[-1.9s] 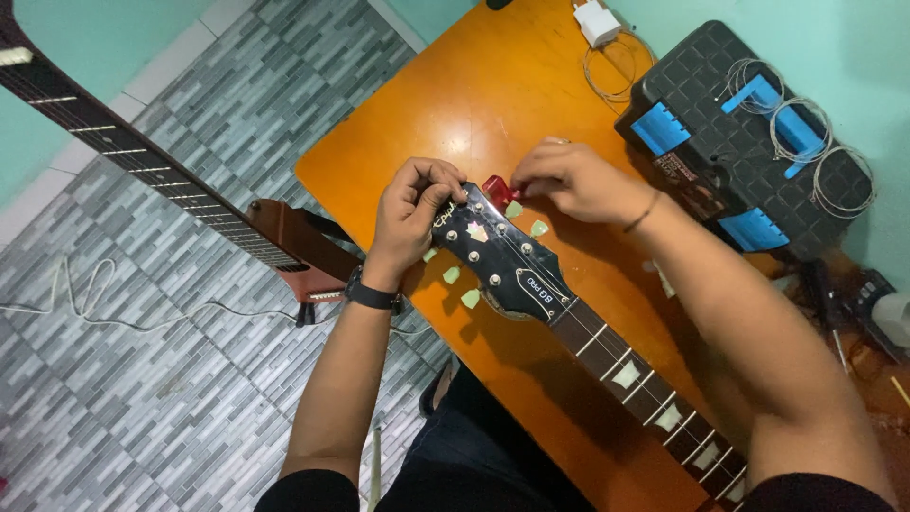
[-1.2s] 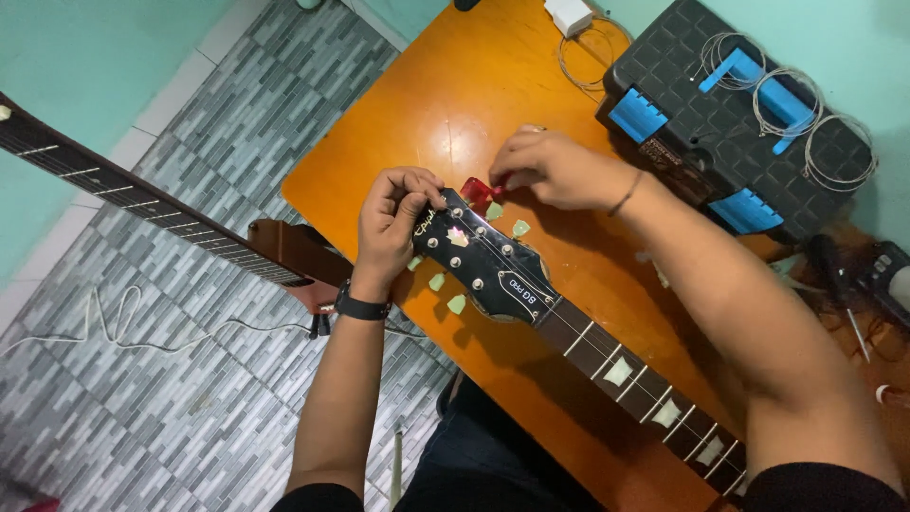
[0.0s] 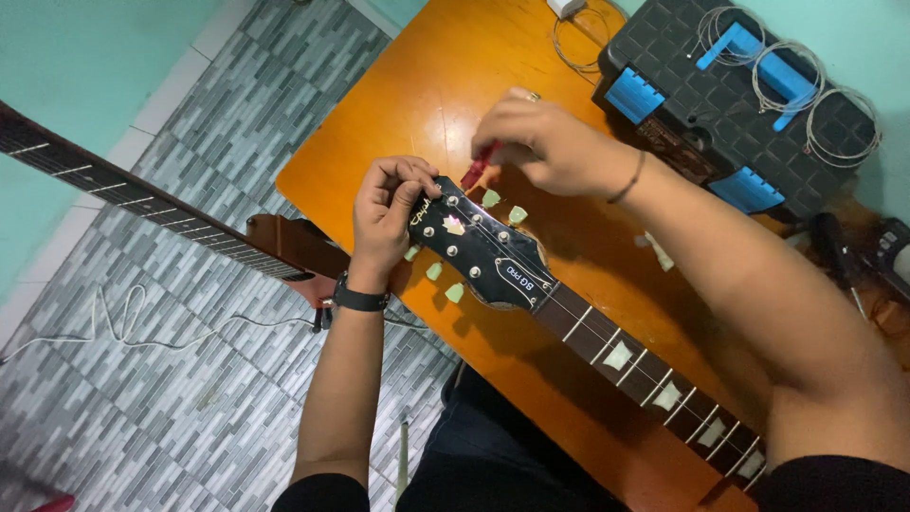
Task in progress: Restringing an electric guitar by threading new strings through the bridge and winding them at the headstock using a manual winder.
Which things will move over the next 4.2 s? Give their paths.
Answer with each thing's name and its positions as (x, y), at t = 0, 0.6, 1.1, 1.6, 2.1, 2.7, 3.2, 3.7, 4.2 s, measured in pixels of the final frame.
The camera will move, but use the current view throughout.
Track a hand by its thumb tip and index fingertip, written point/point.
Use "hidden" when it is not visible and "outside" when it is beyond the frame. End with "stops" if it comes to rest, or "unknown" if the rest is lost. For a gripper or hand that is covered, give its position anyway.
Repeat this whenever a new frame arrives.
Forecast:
red plastic string winder: (479, 166) (468, 165) (484, 178) (480, 175) (498, 141) (599, 245) (595, 256) (679, 319) (822, 477)
left hand: (416, 178)/(415, 181) (416, 180)/(416, 183) (416, 176)/(417, 182) (416, 175)/(417, 182) (418, 179)/(419, 184) (422, 176)/(421, 181) (421, 176)/(420, 182) (429, 177)/(424, 184) (544, 235)/(546, 214)
right hand: (501, 153)/(477, 154) (481, 144)/(461, 144) (508, 171)/(490, 170) (504, 172)/(494, 170) (534, 132)/(510, 133) (587, 317)/(593, 286) (595, 306)/(595, 297) (661, 367)/(654, 340) (801, 499)/(827, 481)

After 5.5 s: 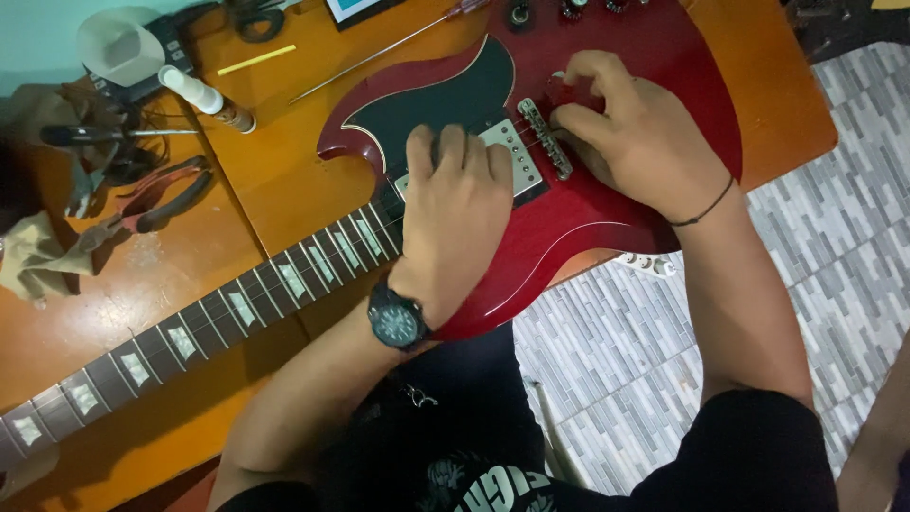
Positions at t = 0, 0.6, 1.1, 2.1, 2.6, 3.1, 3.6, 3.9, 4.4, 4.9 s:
left hand: (491, 164)/(483, 164) (487, 160)/(486, 166) (484, 165)/(491, 156) outside outside outside outside outside stops
right hand: (573, 127)/(568, 112) (575, 128)/(559, 119) (572, 125)/(561, 122) outside outside outside outside outside outside outside

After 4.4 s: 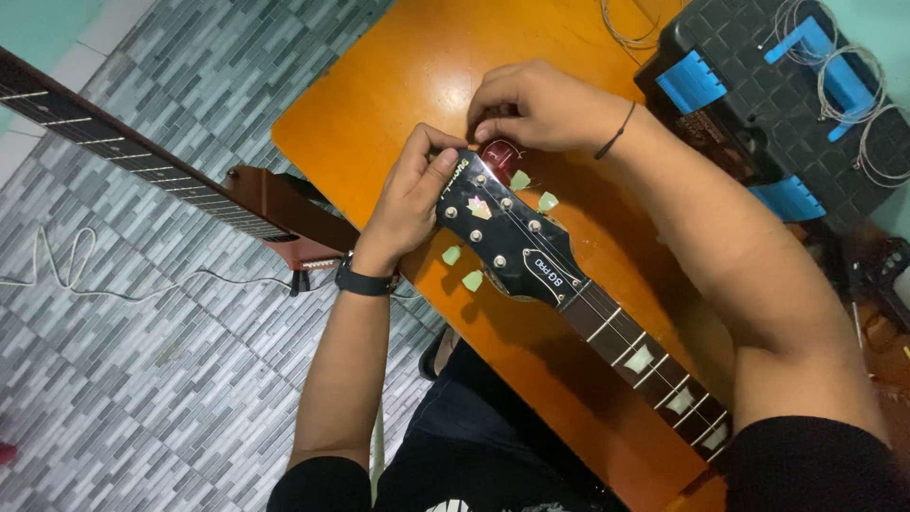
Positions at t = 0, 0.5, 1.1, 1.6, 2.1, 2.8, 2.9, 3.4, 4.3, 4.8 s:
red plastic string winder: (499, 152) (508, 153) (513, 151) (511, 157) (506, 156) (595, 68) (710, 137) outside hidden hidden
left hand: (452, 153)/(459, 154) (451, 153)/(461, 151) (451, 152)/(461, 151) (452, 151)/(462, 150) (452, 152)/(458, 150) (446, 144)/(455, 143) (441, 139)/(441, 124) outside outside outside
right hand: (480, 138)/(483, 130) (548, 131)/(528, 136) (537, 122)/(523, 127) (544, 131)/(527, 143) (540, 142)/(524, 149) (632, 83)/(604, 67) (727, 182)/(699, 127) outside outside outside

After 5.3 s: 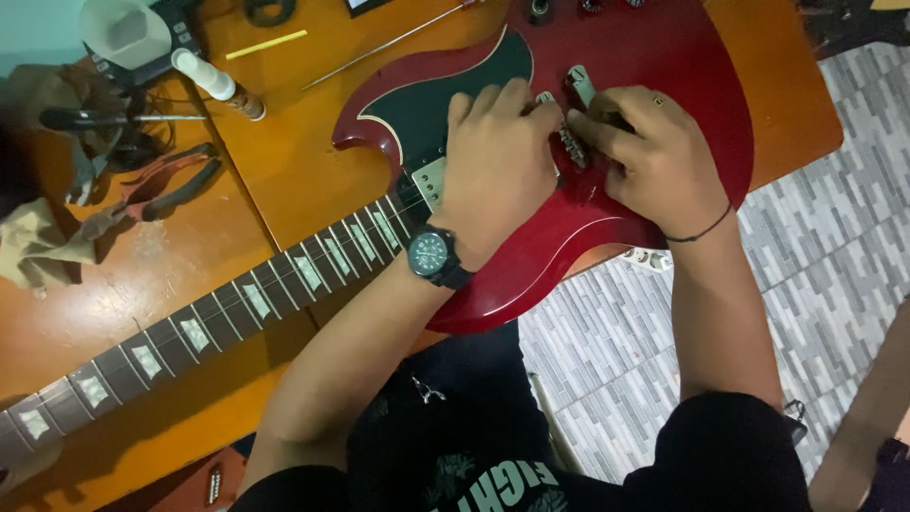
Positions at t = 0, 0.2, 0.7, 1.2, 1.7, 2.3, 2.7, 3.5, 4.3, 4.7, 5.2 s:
left hand: (539, 134)/(551, 123) (534, 158)/(550, 126) (482, 232)/(469, 177) (183, 358)/(176, 343) outside outside outside outside outside outside outside
right hand: (613, 130)/(573, 117) (616, 140)/(576, 121) (619, 154)/(564, 129) (483, 257)/(432, 232) outside outside outside outside outside outside outside

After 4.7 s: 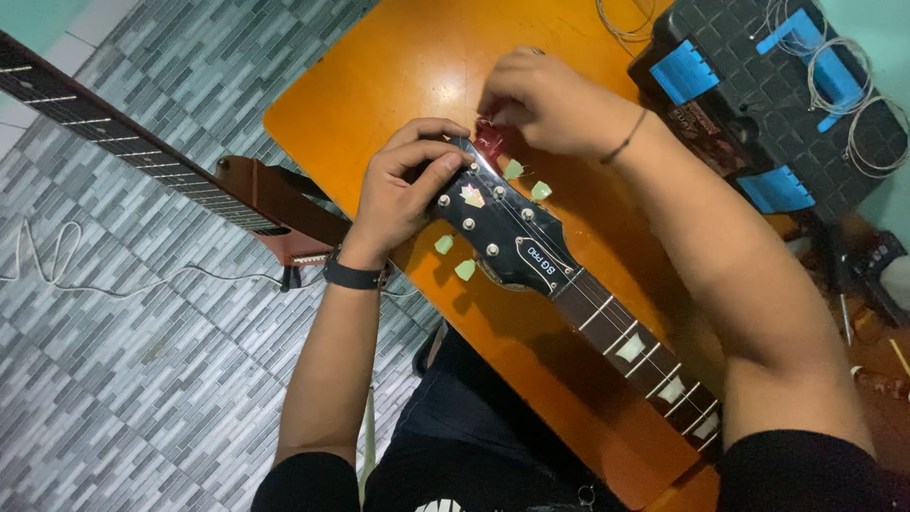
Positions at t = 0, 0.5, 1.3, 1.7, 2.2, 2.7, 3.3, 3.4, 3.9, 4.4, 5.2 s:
red plastic string winder: (489, 135) (507, 146) (506, 144) (490, 119) (638, 271) (626, 308) (673, 229) (659, 246) (642, 269) (644, 236) (588, 179)
right hand: (506, 118)/(492, 120) (539, 145)/(523, 150) (533, 146)/(523, 149) (512, 93)/(493, 89) (634, 292)/(628, 257) (645, 335)/(623, 303) (679, 284)/(651, 266) (649, 323)/(633, 287) (643, 343)/(628, 309) (683, 287)/(644, 261) (622, 231)/(617, 186)

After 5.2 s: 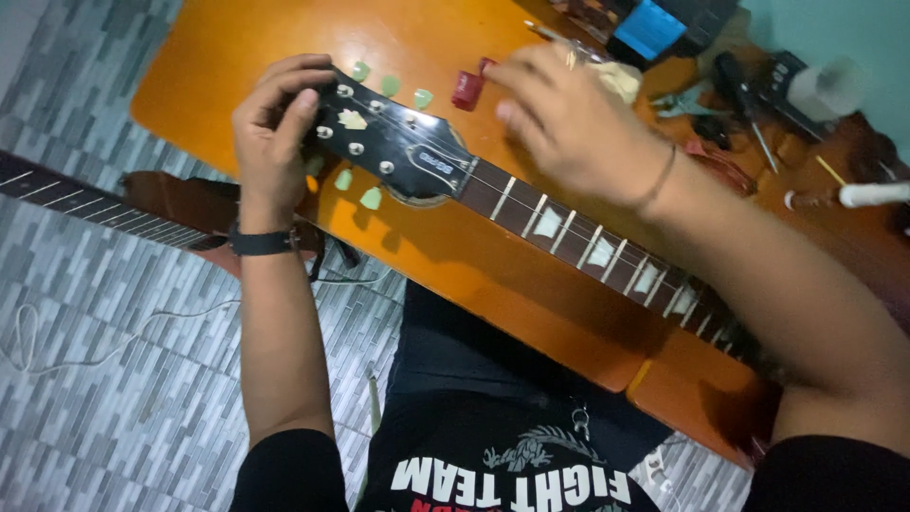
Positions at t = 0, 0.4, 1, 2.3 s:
left hand: (313, 94)/(330, 80) (396, 182)/(397, 136) (587, 295)/(569, 212) (608, 316)/(625, 258)
right hand: (499, 109)/(489, 70) (525, 263)/(552, 194) (794, 398)/(837, 353) (589, 296)/(618, 243)

